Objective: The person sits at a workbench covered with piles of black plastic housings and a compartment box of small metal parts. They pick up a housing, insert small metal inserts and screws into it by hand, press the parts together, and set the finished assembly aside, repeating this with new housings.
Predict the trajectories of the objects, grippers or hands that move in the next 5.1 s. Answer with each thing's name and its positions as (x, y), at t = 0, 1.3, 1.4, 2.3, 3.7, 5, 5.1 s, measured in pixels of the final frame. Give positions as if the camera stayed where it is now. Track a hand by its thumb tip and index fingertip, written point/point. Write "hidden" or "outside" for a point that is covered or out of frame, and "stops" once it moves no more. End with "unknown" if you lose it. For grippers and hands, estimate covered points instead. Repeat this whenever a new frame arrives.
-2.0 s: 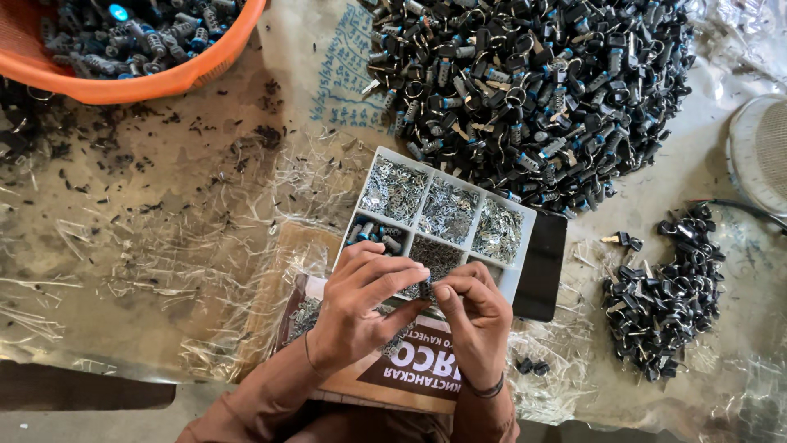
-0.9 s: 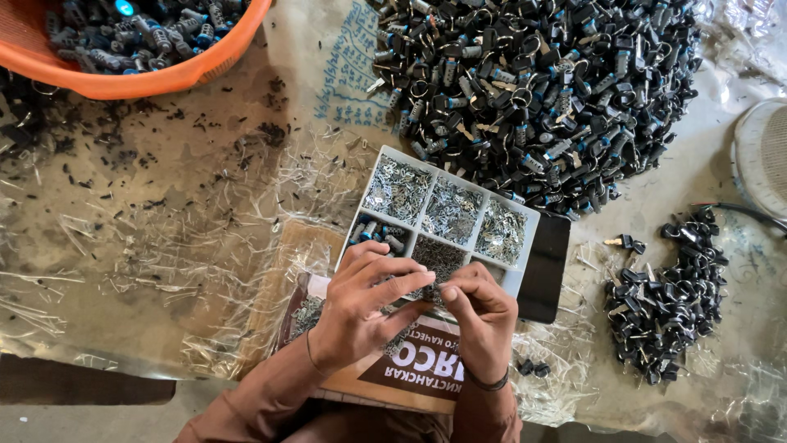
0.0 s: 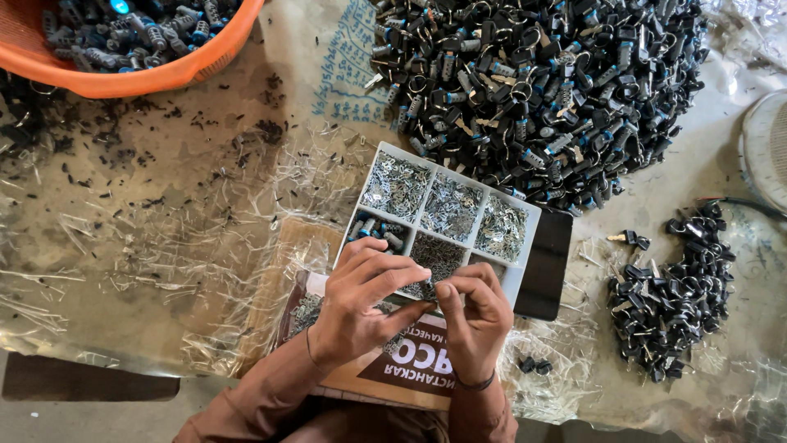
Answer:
right hand: (442, 286)/(440, 288) (433, 263)/(446, 249) (432, 259)/(438, 249) (438, 278)/(439, 275) (438, 278)/(445, 275) (424, 290)/(434, 284) (422, 290)/(432, 286)

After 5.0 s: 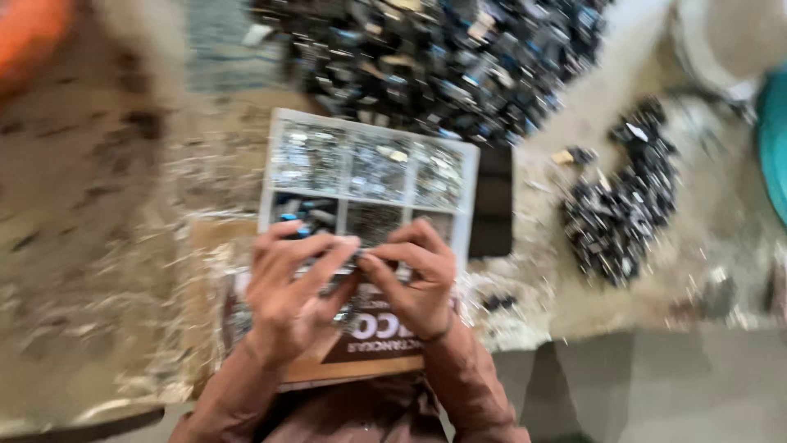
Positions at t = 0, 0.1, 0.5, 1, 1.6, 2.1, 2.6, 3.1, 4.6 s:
grey lock cylinder with blue cap: (354, 261) (352, 260) (350, 264) (349, 278) (356, 352) (402, 400) (400, 401) (388, 402) (386, 402)
left hand: (357, 268)/(351, 240) (360, 268)/(349, 243) (356, 271)/(346, 248) (364, 297)/(338, 259) (363, 366)/(344, 333) (394, 416)/(406, 379) (392, 421)/(399, 388) (384, 421)/(387, 386) (380, 423)/(382, 384)
right hand: (365, 257)/(373, 248) (363, 257)/(372, 251) (357, 267)/(364, 253) (388, 309)/(392, 291) (381, 378)/(388, 351) (431, 383)/(442, 383) (415, 386)/(420, 388) (397, 375)/(398, 361) (400, 389)/(411, 382)

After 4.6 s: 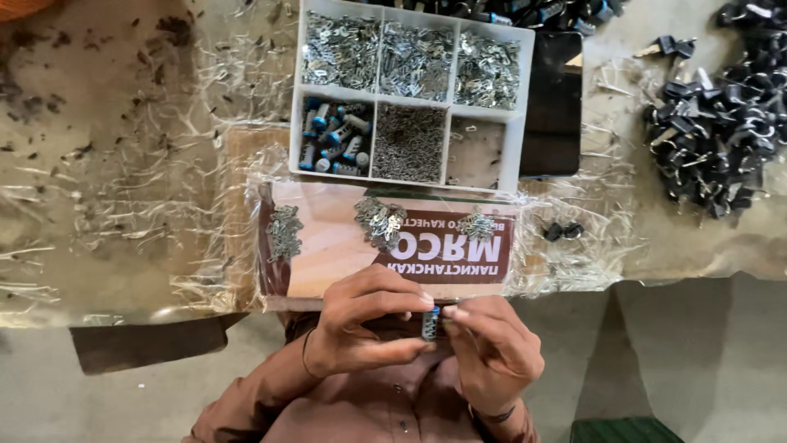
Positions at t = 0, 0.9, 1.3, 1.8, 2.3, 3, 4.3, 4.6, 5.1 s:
grey lock cylinder with blue cap: (430, 322) (422, 327) (394, 301) (405, 306) (436, 325) (445, 327) (392, 304) (420, 318) (436, 318)
left hand: (425, 345)/(427, 302) (415, 348)/(418, 305) (396, 321)/(388, 282) (405, 325)/(399, 286) (428, 345)/(432, 303) (441, 343)/(447, 307) (392, 322)/(384, 284) (415, 340)/(415, 298) (434, 337)/(431, 297)
right hand: (447, 316)/(460, 307) (435, 304)/(444, 287) (452, 283)/(493, 254) (439, 312)/(486, 271) (453, 335)/(467, 332) (460, 336)/(457, 328) (421, 309)/(428, 277) (439, 326)/(450, 314) (457, 327)/(465, 320)

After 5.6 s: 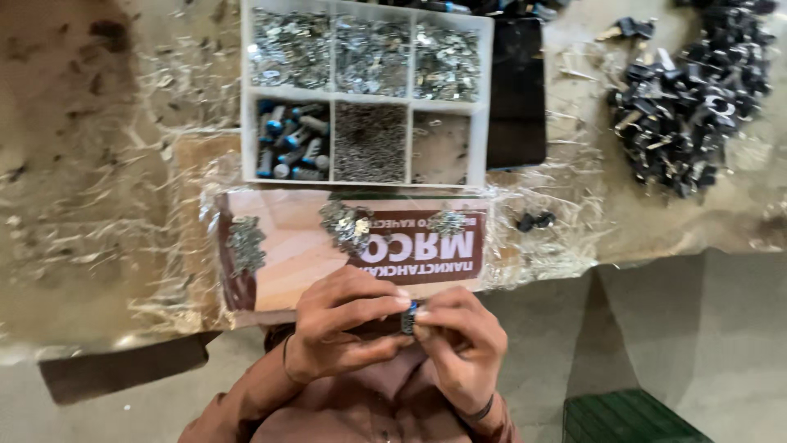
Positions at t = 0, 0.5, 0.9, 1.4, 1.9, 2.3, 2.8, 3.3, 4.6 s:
grey lock cylinder with blue cap: (409, 317) (388, 319) (201, 306) (313, 308) (407, 318) (413, 317) (420, 323) (396, 307) (412, 317)
left hand: (407, 335)/(403, 298) (389, 337)/(377, 299) (224, 320)/(175, 290) (321, 319)/(293, 287) (403, 336)/(396, 294) (409, 334)/(406, 297) (412, 345)/(415, 307) (396, 327)/(387, 288) (409, 334)/(405, 294)
right hand: (416, 328)/(423, 317) (399, 305)/(401, 286) (273, 280)/(274, 231) (362, 322)/(354, 309) (433, 323)/(443, 313) (427, 331)/(432, 324) (431, 321)/(436, 298) (416, 277)/(451, 238) (425, 330)/(428, 321)

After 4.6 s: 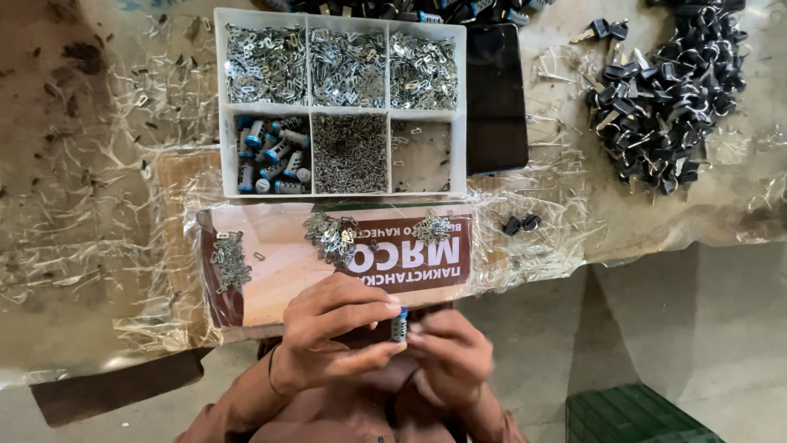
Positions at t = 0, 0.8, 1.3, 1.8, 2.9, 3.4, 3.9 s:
grey lock cylinder with blue cap: (400, 325) (411, 333) (422, 312) (401, 292) (388, 316) hidden hidden
pair of black-headed keys on a ring: (520, 224) (520, 224) (520, 224) (496, 281) (417, 314) hidden hidden
left hand: (398, 343)/(391, 303) (411, 352)/(406, 313) (407, 321)/(421, 302) (391, 300)/(399, 279) (366, 330)/(357, 314) (242, 279)/(205, 261) (255, 239)/(194, 198)
right hand: (416, 336)/(418, 327) (443, 342)/(443, 316) (455, 309)/(454, 311) (490, 285)/(496, 273) (419, 309)/(420, 299) (408, 243)/(436, 180) (374, 289)/(379, 269)

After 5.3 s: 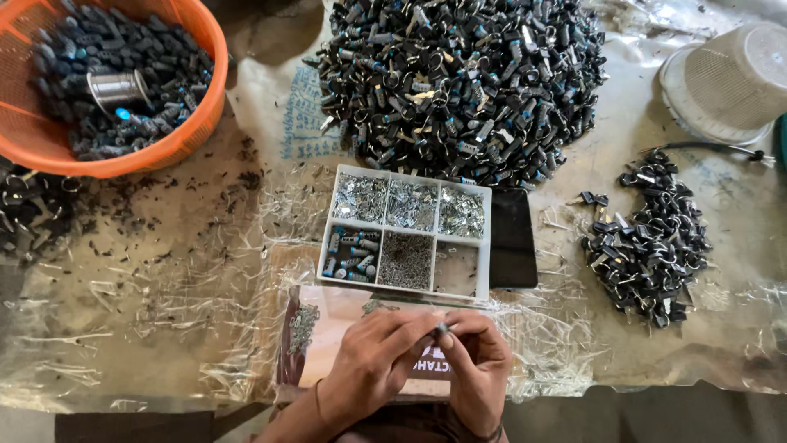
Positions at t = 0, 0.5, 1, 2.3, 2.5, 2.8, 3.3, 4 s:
grey lock cylinder with blue cap: (440, 329) (432, 310) (408, 269) (412, 276) (413, 272) (411, 271) (413, 274) (421, 282)
left hand: (429, 343)/(437, 311) (429, 321)/(431, 293) (409, 285)/(406, 249) (414, 287)/(408, 258) (414, 287)/(407, 255) (412, 287)/(406, 254) (412, 288)/(410, 255) (421, 297)/(421, 270)
right hand: (443, 337)/(450, 332) (432, 323)/(442, 310) (429, 262)/(435, 249) (428, 278)/(427, 270) (433, 277)/(433, 266) (432, 281)/(436, 268) (433, 285)/(436, 272) (442, 291)/(447, 278)

